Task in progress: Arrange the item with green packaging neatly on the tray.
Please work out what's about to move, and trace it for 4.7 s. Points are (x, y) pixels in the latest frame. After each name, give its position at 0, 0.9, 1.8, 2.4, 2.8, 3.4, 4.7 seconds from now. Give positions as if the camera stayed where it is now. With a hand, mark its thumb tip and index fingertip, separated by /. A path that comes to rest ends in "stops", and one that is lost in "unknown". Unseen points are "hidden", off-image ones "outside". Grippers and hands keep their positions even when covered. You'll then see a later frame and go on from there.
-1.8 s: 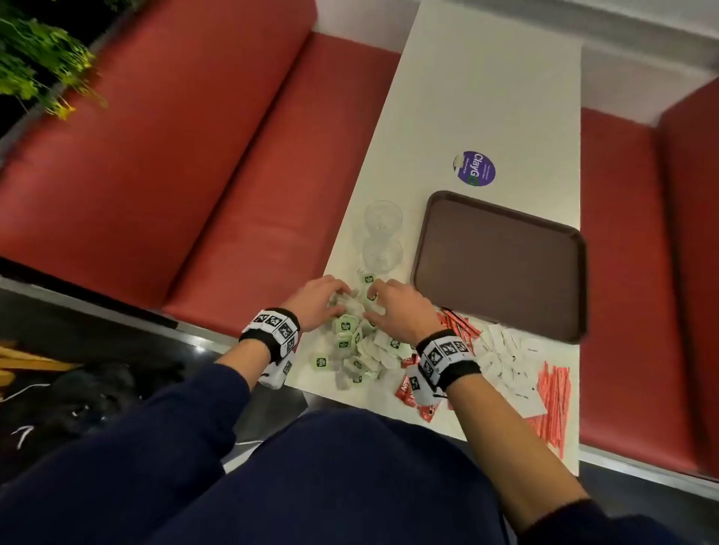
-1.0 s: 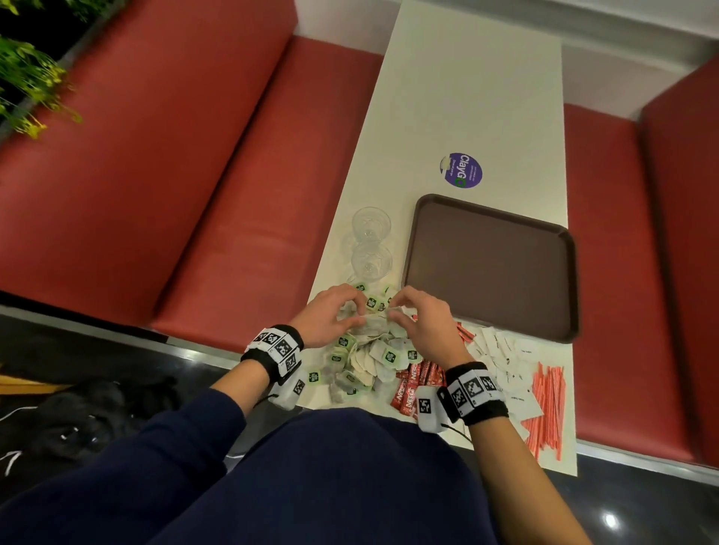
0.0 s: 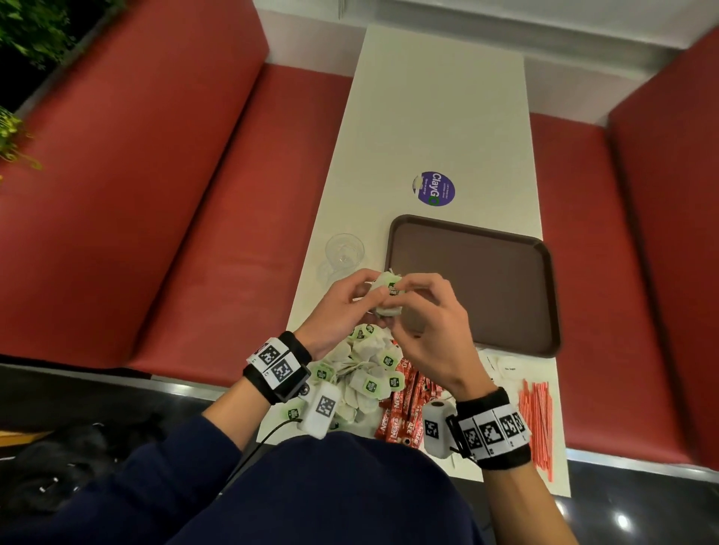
green-tagged tea bag: (388, 289) (429, 219) (406, 219) (409, 215) stops
green-tagged tea bag: hidden hidden hidden hidden (401, 238) (425, 245) (420, 221)
bunch of green-tagged tea bags: (383, 298) (368, 244) (356, 245) (362, 241) (382, 246) (406, 253) (362, 248)
left hand: (384, 287)/(392, 286) (371, 240)/(371, 246) (356, 240)/(356, 249) (363, 235)/(366, 241) (391, 231)/(387, 242) (400, 224)/(421, 244) (366, 242)/(366, 234)
right hand: (395, 318)/(387, 305) (432, 223)/(436, 218) (405, 233)/(415, 221) (411, 208)/(415, 208) (407, 227)/(405, 228) (439, 245)/(437, 236) (420, 226)/(434, 221)

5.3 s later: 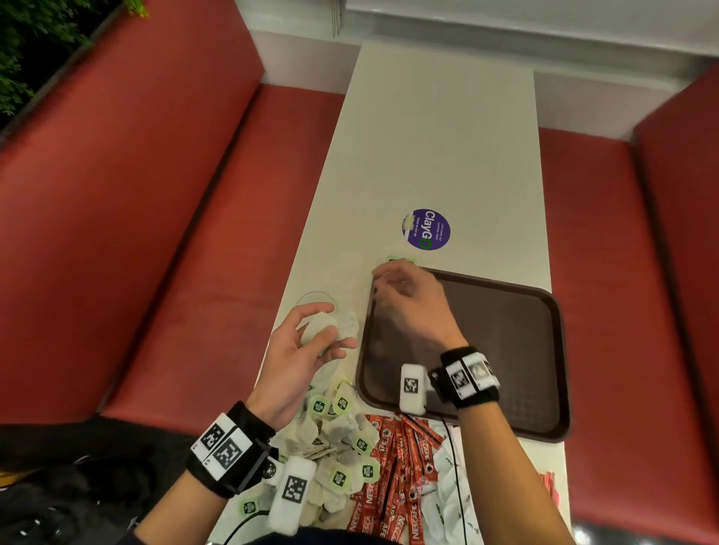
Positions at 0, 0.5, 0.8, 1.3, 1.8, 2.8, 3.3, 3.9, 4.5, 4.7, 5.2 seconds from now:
green-tagged tea bag: hidden (388, 327) (400, 313) (441, 280) (427, 274) stops
green-tagged tea bag: hidden hidden (365, 336) (357, 335) (338, 332) (352, 346) (366, 332) (395, 290) (389, 276) stops
bunch of green-tagged tea bags: (320, 329) (348, 338) hidden hidden hidden hidden hidden hidden hidden hidden hidden
left hand: (332, 330)/(333, 309) (360, 325)/(376, 326) (392, 335)/(394, 326) (354, 335)/(377, 318) (344, 336)/(346, 303) (366, 351)/(358, 339) (369, 341)/(368, 330) (357, 333)/(354, 309) (279, 355)/(278, 341) (280, 357)/(278, 343) (254, 393)/(257, 386)
right hand: (383, 290)/(378, 276) (404, 326)/(402, 314) (410, 324)/(418, 304) (441, 286)/(455, 285) (431, 281)/(441, 278) (360, 335)/(367, 333) (379, 329)/(391, 312) (405, 303)/(407, 300) (400, 284)/(399, 284) (398, 283)/(397, 286) (371, 336)/(371, 339)

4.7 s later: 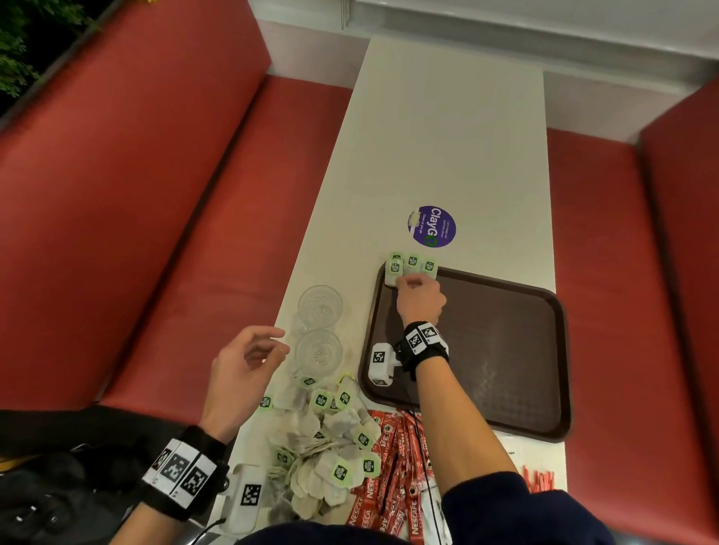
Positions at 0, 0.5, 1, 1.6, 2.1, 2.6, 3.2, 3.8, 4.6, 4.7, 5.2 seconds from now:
green-tagged tea bag: hidden hidden hidden hidden hidden hidden (384, 340) (396, 323) (410, 276) stops
bunch of green-tagged tea bags: hidden hidden hidden (303, 464) (314, 470) (346, 411) (359, 344) (363, 335) (308, 320) stops
left hand: (285, 350)/(283, 336) (258, 385)/(261, 378) (252, 498)/(250, 469) (252, 482)/(249, 483) (324, 424)/(326, 417) (351, 376)/(363, 378) (385, 341)/(382, 327) (389, 334)/(383, 326) (329, 320)/(325, 319) (328, 320)/(324, 319) (335, 319)/(330, 317)
right hand: (403, 280)/(402, 282) (377, 331)/(376, 334) (269, 474)/(280, 445) (312, 453)/(309, 448) (317, 472)/(313, 460) (351, 407)/(358, 383) (381, 355)/(388, 354) (404, 325)/(400, 325) (413, 273)/(419, 275) (415, 274)/(422, 276) (392, 286)/(407, 284)

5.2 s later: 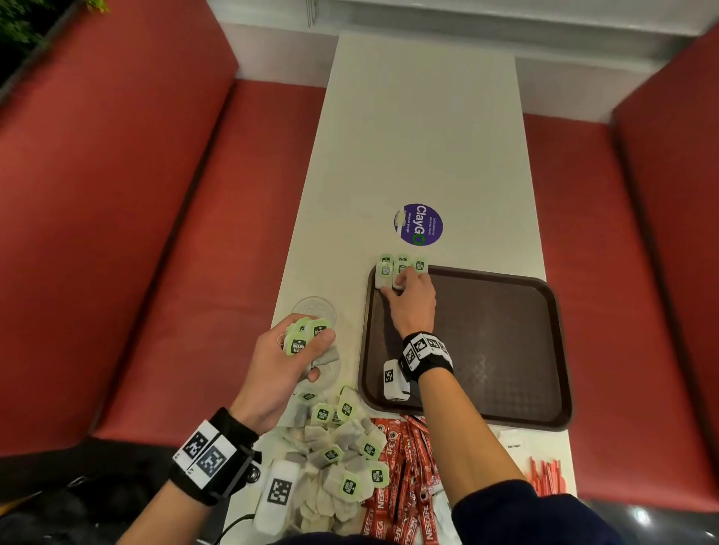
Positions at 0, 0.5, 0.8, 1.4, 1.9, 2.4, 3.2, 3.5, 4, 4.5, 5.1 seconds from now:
green-tagged tea bag: hidden hidden (358, 333) (429, 283) (421, 278) stops
green-tagged tea bag: hidden hidden hidden hidden hidden hidden (362, 349) (362, 355) (400, 287) (384, 280) (382, 279)
bunch of green-tagged tea bags: (306, 336) (313, 332) (335, 335) (328, 338) (317, 350) (320, 351) (339, 358) (334, 355) (323, 353) (308, 357) (310, 356)
left hand: (330, 334)/(324, 332) (340, 327)/(335, 328) (362, 326)/(355, 327) (353, 326)/(345, 323) (335, 346)/(331, 342) (329, 358)/(334, 339) (371, 353)/(359, 343) (361, 344)/(356, 342) (350, 348)/(342, 339) (332, 351)/(327, 344) (332, 354)/(328, 345)
right hand: (384, 289)/(399, 286) (363, 294)/(362, 300) (366, 352)/(371, 334) (432, 295)/(436, 287) (423, 286)/(425, 280) (420, 284)/(425, 278) (369, 378)/(381, 360) (376, 368)/(386, 355) (406, 295)/(408, 290) (393, 287)/(394, 284) (388, 297)/(385, 286)

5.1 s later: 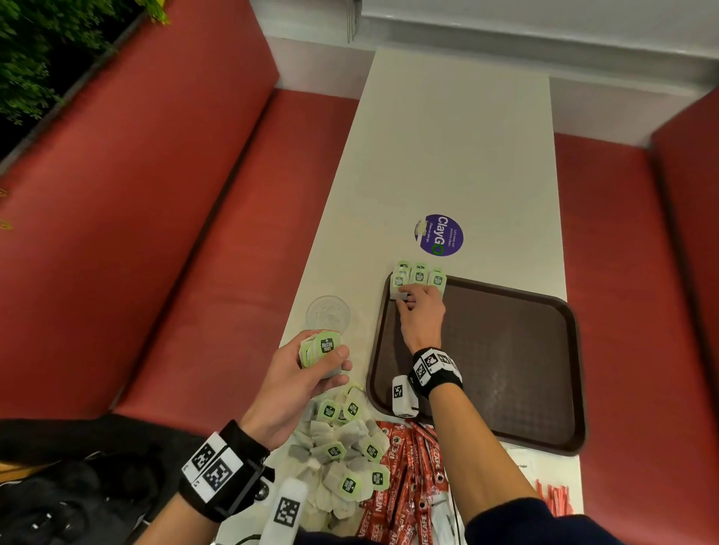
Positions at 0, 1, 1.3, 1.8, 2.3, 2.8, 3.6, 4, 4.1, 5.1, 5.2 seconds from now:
green-tagged tea bag: hidden (376, 345) (422, 303) (417, 289) stops
green-tagged tea bag: hidden hidden hidden hidden hidden hidden (373, 353) (404, 352) (429, 331) (436, 294) (433, 293)
bunch of green-tagged tea bags: (321, 349) (339, 348) (337, 348) (333, 357) (334, 357) (332, 361) (357, 344) (361, 341) (357, 341) (343, 346) (342, 344)
left hand: (342, 349)/(339, 341) (362, 343)/(360, 337) (355, 345)/(354, 342) (347, 337)/(350, 341) (351, 346)/(351, 343) (348, 353)/(349, 348) (378, 363)/(376, 337) (363, 339)/(368, 341) (358, 338)/(358, 340) (344, 340)/(346, 341) (343, 341)/(347, 341)
right hand: (403, 303)/(400, 292) (383, 350)/(388, 345) (427, 309)/(431, 305) (422, 292)/(422, 290) (432, 291)/(439, 285) (440, 300)/(438, 295) (388, 355)/(392, 347) (419, 352)/(419, 350) (440, 335)/(442, 331) (433, 299)/(445, 291) (431, 298)/(443, 291)

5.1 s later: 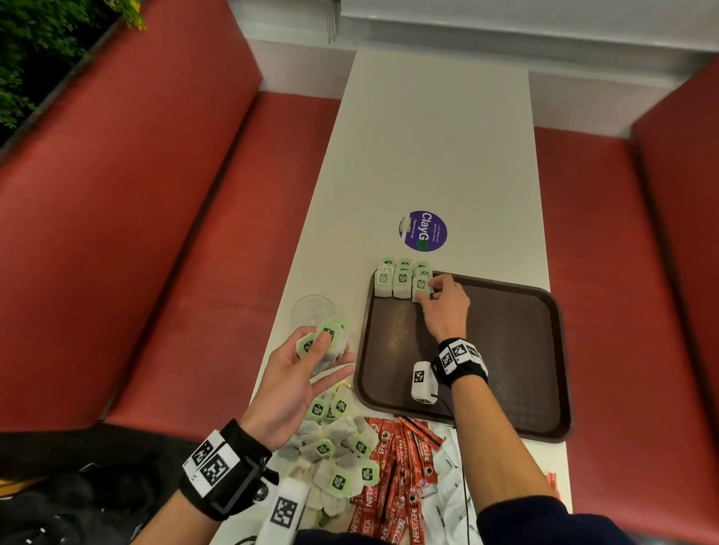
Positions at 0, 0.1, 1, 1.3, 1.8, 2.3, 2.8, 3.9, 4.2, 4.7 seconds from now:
green-tagged tea bag: hidden hidden hidden hidden hidden (356, 329) (376, 326) (382, 289) stops
bunch of green-tagged tea bags: (325, 343) (324, 342) (318, 342) (316, 342) (317, 346) (331, 345) (333, 344) (306, 345) (310, 343) (332, 342)
left hand: (325, 337)/(329, 338) (325, 338)/(329, 338) (317, 340)/(324, 341) (315, 338)/(324, 339) (318, 341)/(324, 342) (345, 346)/(352, 340) (343, 345)/(350, 346) (318, 346)/(325, 347) (322, 343)/(328, 342) (341, 343)/(341, 341)
right hand: (419, 294)/(430, 286) (416, 294)/(428, 286) (385, 297)/(385, 286) (384, 300)/(387, 285) (406, 303)/(417, 288) (355, 325)/(353, 328) (382, 320)/(382, 315) (386, 288)/(389, 277) (377, 287)/(381, 281) (362, 326)/(364, 324)

